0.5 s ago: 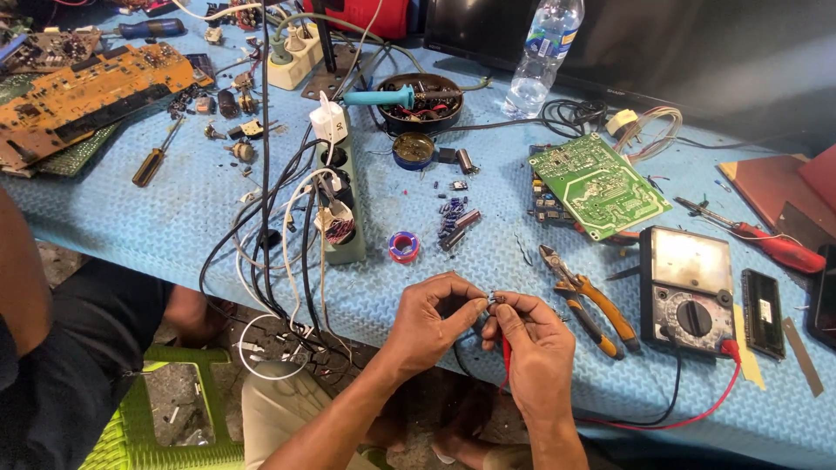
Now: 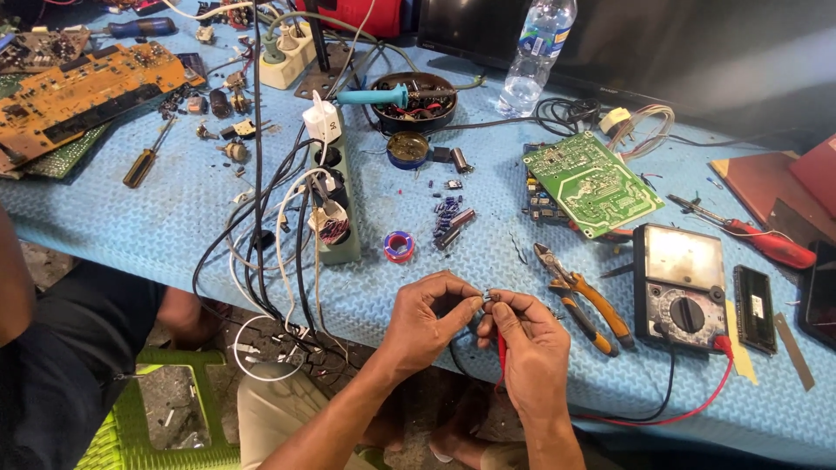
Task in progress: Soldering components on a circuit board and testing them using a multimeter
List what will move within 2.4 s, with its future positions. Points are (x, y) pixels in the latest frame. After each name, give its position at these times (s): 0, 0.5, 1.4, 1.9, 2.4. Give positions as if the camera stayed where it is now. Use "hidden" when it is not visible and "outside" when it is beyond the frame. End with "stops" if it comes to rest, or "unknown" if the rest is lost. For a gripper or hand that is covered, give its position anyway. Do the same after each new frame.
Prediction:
red multimeter probe: (502, 346) (501, 346) (502, 358) (516, 326) (515, 321)

